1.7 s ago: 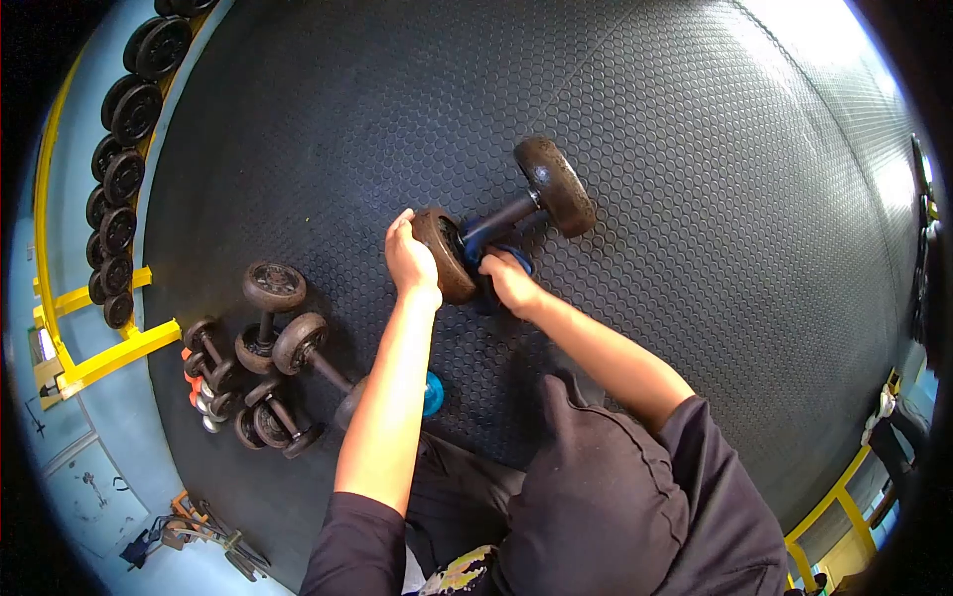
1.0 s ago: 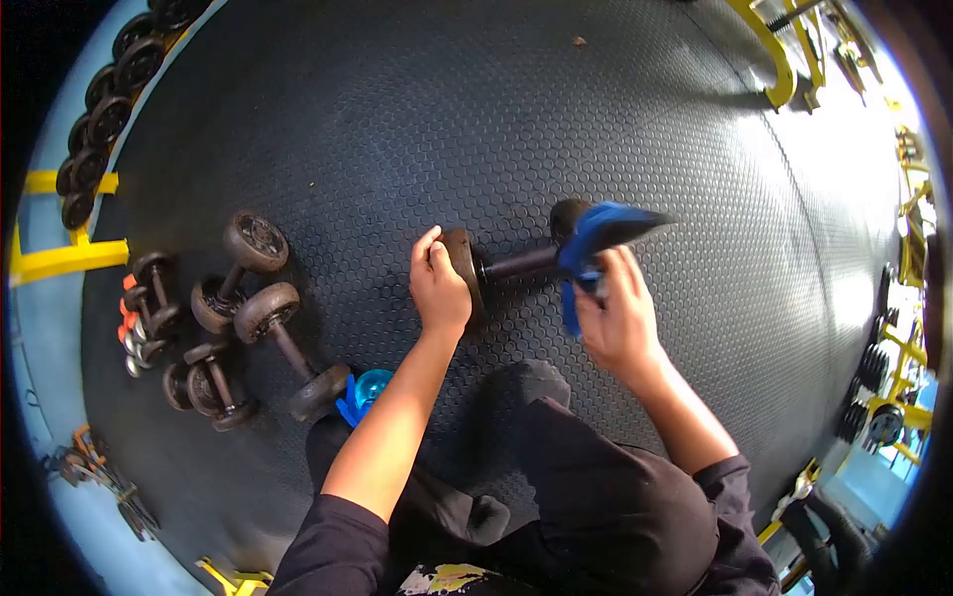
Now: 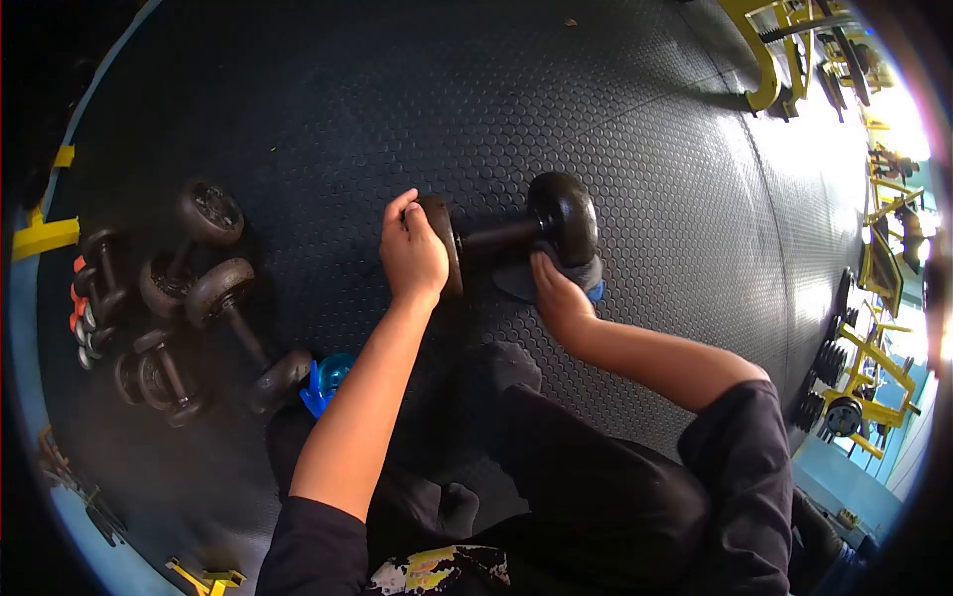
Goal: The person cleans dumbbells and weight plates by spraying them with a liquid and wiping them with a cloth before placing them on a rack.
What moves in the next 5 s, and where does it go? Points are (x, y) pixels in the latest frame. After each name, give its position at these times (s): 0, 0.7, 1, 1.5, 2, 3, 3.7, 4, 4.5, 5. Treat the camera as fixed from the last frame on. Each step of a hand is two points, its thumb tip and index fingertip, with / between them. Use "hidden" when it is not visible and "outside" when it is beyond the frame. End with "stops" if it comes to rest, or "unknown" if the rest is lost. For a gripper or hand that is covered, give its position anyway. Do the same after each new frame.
blue and grey cloth: (558, 283) (506, 256) (455, 249) (471, 245) (451, 299) (428, 379) stops
left hand: (413, 205)/(414, 193) (415, 224)/(421, 207) (412, 224)/(418, 204) (412, 222)/(419, 204) (414, 212)/(414, 199) (457, 459)/(447, 431) unknown
right hand: (543, 303)/(538, 270) (541, 262)/(548, 210) (483, 275)/(475, 243) (502, 252)/(500, 245) (477, 354)/(474, 316) (493, 273)/(485, 246) unknown

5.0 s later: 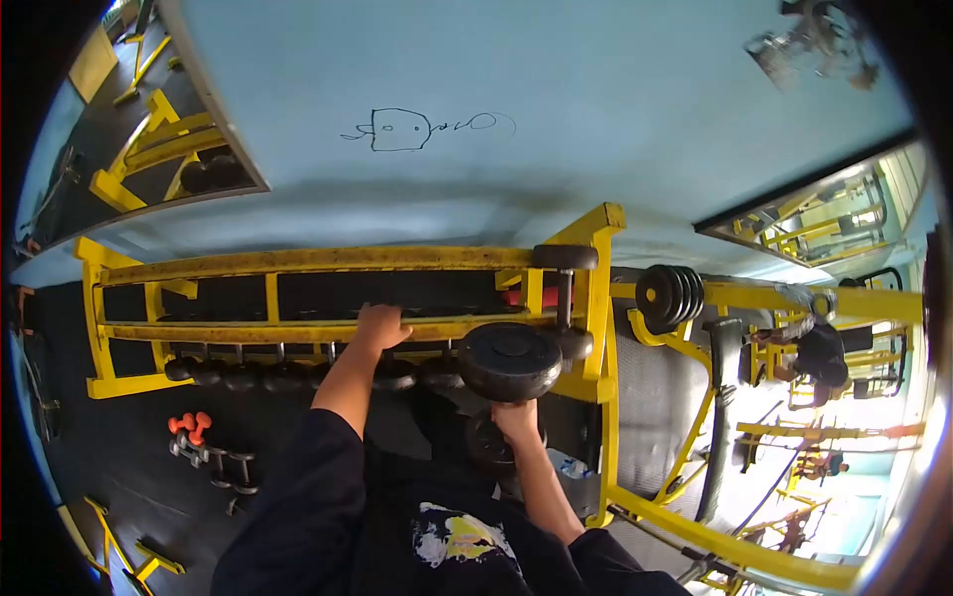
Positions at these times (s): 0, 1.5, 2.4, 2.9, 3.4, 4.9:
large black dumbbell: (508, 390) (500, 298) stops
left hand: (409, 324)/(402, 294) (405, 331)/(397, 321) (330, 594)/(320, 590) outside outside outside
right hand: (493, 390)/(497, 373) (503, 313)/(522, 301) (447, 535)/(450, 525) (477, 545)/(478, 546) outside outside

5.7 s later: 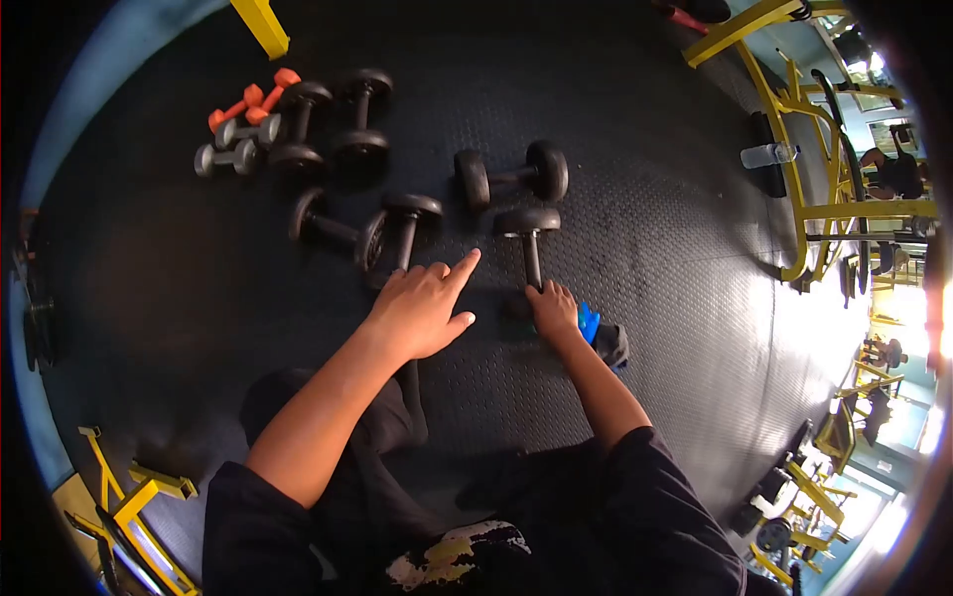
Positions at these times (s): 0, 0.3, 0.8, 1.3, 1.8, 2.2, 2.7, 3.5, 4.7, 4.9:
blue and grey cloth: (612, 346) (612, 346) (612, 346) (611, 350) (604, 341) (605, 338) (615, 333) (611, 362) (533, 309) (544, 318)
black 10 kg dumbbell: (530, 264) (529, 271) (522, 331) stops
blue spray bottle: (587, 322) (587, 322) (587, 322) (587, 322) (588, 342) (543, 414) (478, 424) (457, 367) (441, 365) (441, 365)
left hand: (463, 319)/(470, 251) (511, 325)/(517, 251) (528, 332)/(531, 267) (569, 400)/(573, 353) (601, 342)/(605, 314) (573, 398)/(570, 379) (510, 400)/(499, 390) (468, 381)/(457, 345) (479, 361)/(462, 291) (471, 363)/(452, 292)
right hand: (537, 303)/(528, 288) (529, 324)/(525, 304) (527, 330)/(522, 306) (628, 353)/(635, 352) (599, 360)/(603, 355) (632, 328)/(621, 320) (637, 348)/(637, 330) (630, 368)/(623, 349) (509, 360)/(511, 326) (522, 358)/(546, 322)

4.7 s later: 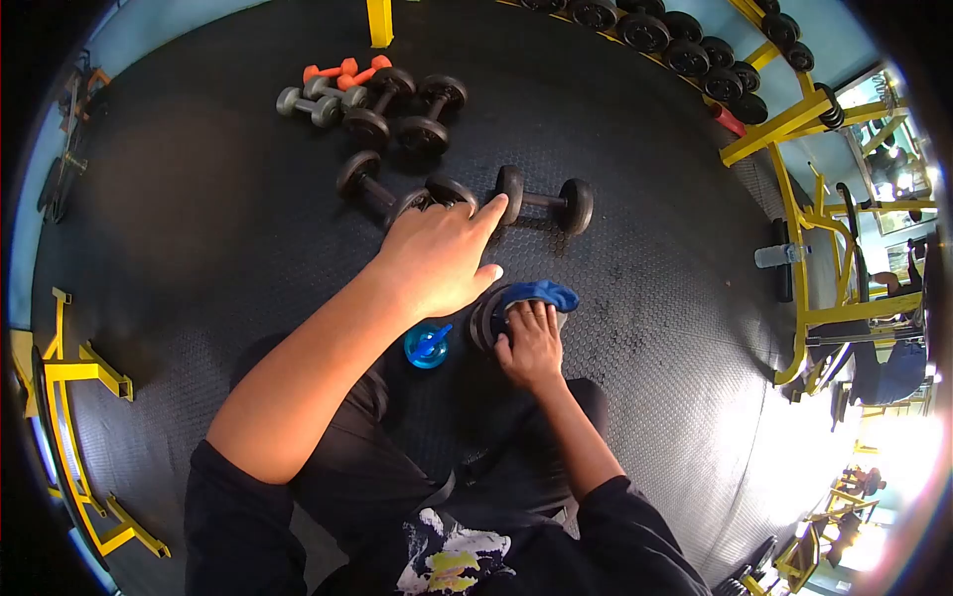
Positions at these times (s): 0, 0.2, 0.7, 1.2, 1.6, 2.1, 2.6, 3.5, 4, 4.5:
blue and grey cloth: (536, 301) (540, 315) (521, 322) (512, 336) (520, 338) (528, 341) (540, 345) (563, 352) (595, 341) (619, 342)
black 10 kg dumbbell: (502, 319) (502, 319) (502, 319) (502, 319) (502, 319) (502, 319) (502, 319) (502, 319) (518, 328) (571, 293)
left hand: (487, 270)/(492, 200) (479, 267)/(484, 195) (512, 279)/(516, 213) (503, 272)/(502, 223) (502, 271)/(502, 229) (511, 282)/(513, 238) (509, 283)/(508, 239) (481, 349)/(530, 302) (496, 338)/(541, 322) (588, 277)/(613, 276)
right hand: (502, 340)/(512, 308) (513, 345)/(545, 320) (484, 381)/(495, 344) (517, 302)/(521, 297) (462, 327)/(460, 305) (534, 335)/(561, 331) (503, 285)/(506, 286) (587, 354)/(587, 345) (556, 352)/(559, 344) (574, 359)/(580, 351)

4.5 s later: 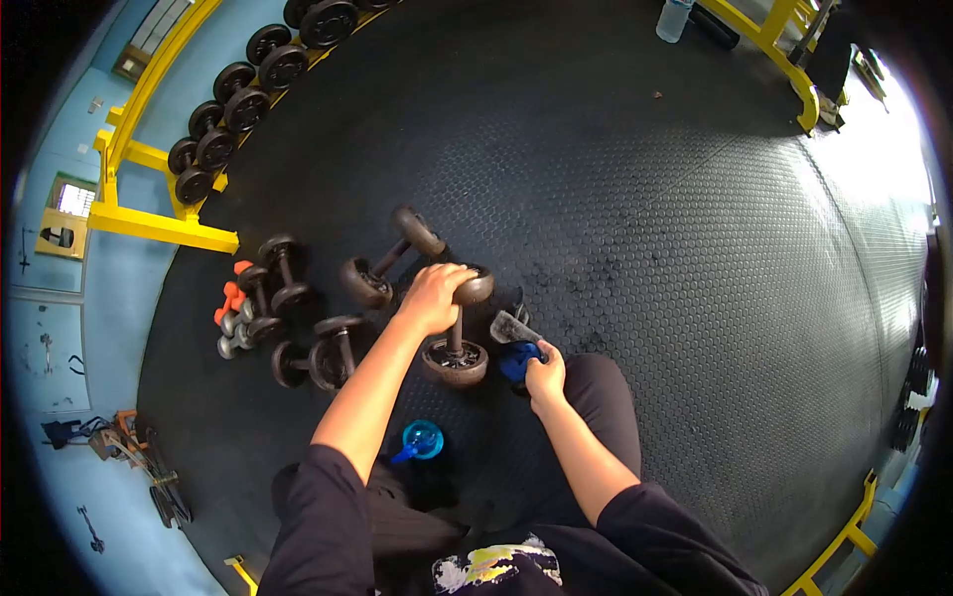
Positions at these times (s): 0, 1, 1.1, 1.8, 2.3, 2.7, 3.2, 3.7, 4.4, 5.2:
blue and grey cloth: (517, 347) (532, 339) (530, 340) (509, 379) (504, 413) (505, 402) (503, 403) (508, 411) (460, 361) (436, 364)
black 10 kg dumbbell: (457, 325) (485, 330) (482, 350) (434, 362) stops
blue spray bottle: (420, 441) (420, 441) (420, 441) (420, 441) (439, 441) (443, 432) (426, 473) (428, 469) (403, 443) (381, 460)
left hand: (450, 302)/(474, 274) (492, 391)/(489, 356) (486, 381)/(479, 353) (401, 403)/(389, 376) (441, 460)/(436, 420) (444, 427)/(432, 399) (425, 453)/(419, 428) (431, 447)/(426, 426) (407, 451)/(385, 412) (327, 437)/(276, 382)
right hand: (531, 363)/(539, 343) (548, 346)/(560, 331) (548, 342)/(561, 331) (537, 359)/(515, 354) (530, 395)/(510, 394) (529, 387)/(510, 387) (521, 382)/(507, 382) (510, 404)/(508, 391) (449, 420)/(465, 393) (425, 383)/(442, 360)

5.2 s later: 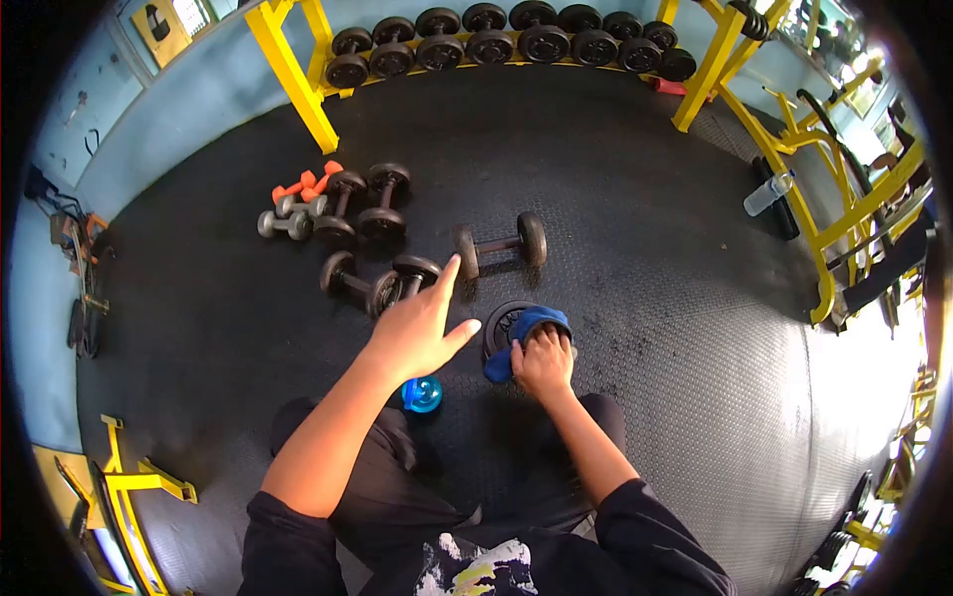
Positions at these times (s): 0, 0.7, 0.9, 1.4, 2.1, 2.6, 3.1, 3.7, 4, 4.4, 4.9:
blue and grey cloth: (530, 335) (515, 332) (536, 341) (517, 349) (541, 319) (521, 361) (524, 358) (533, 399) (534, 399) (544, 420) (566, 405)
black 10 kg dumbbell: (514, 334) (514, 334) (514, 334) (514, 334) (514, 334) (514, 334) (514, 334) (522, 333) (533, 319) (572, 310) (588, 324)
left hand: (469, 330)/(449, 260) (459, 322)/(449, 263) (458, 321)/(449, 268) (442, 322)/(450, 284) (456, 333)/(458, 292) (453, 334)/(453, 294) (449, 336)/(446, 307) (506, 325)/(492, 323) (522, 298)/(502, 294) (601, 289)/(585, 283) (621, 315)/(603, 294)
right hand: (517, 345)/(532, 337) (499, 387)/(497, 362) (524, 385)/(527, 364) (483, 312)/(499, 305) (538, 314)/(551, 314) (524, 363)/(537, 351) (530, 409)/(518, 390) (545, 392)/(543, 395) (539, 384)/(532, 392) (536, 405)/(532, 414) (567, 392)/(557, 385)

